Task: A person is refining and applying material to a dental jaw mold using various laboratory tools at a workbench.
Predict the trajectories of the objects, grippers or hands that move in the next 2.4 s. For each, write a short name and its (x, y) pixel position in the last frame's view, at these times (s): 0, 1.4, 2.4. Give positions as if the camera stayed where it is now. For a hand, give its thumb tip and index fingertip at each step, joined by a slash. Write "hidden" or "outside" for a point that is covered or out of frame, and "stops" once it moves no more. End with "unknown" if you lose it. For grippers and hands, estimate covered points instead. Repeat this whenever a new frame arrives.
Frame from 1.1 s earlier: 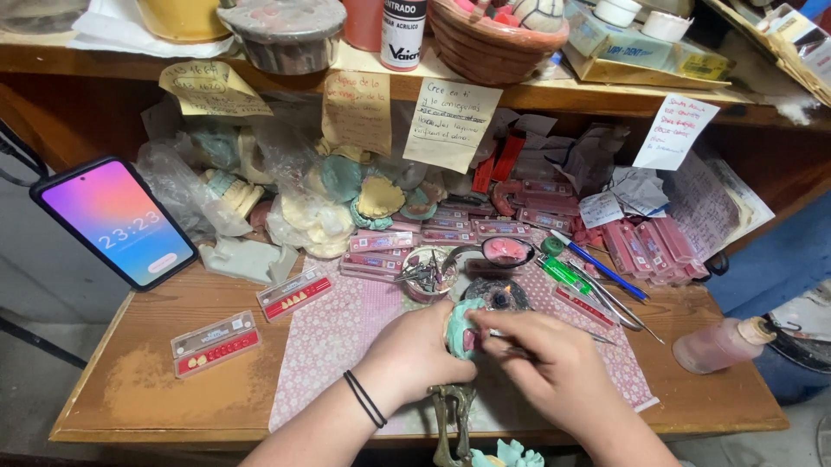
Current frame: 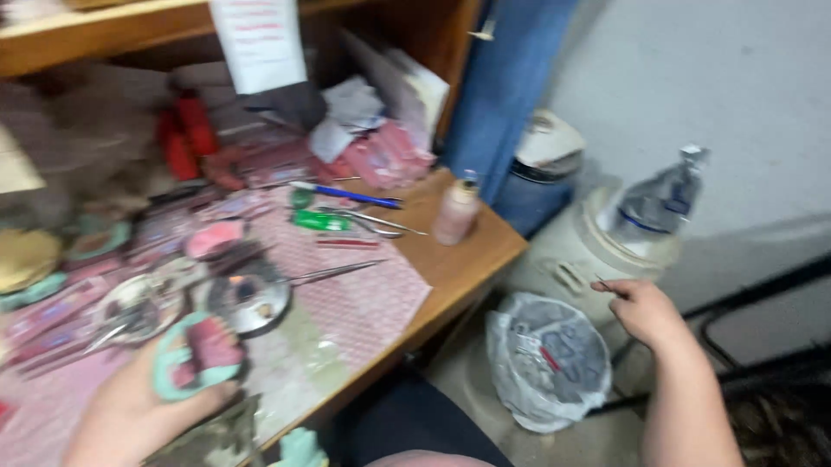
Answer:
teal dental jaw mold on metal articulator: (201, 383) (232, 444) (154, 448)
flat metal carving knife: (605, 285) (356, 314) (356, 314)
left hand: (233, 394)/(222, 345) (181, 412)/(180, 382) (105, 435)/(83, 390)
right hand: (613, 301)/(592, 287) outside/(225, 325) outside/(148, 351)

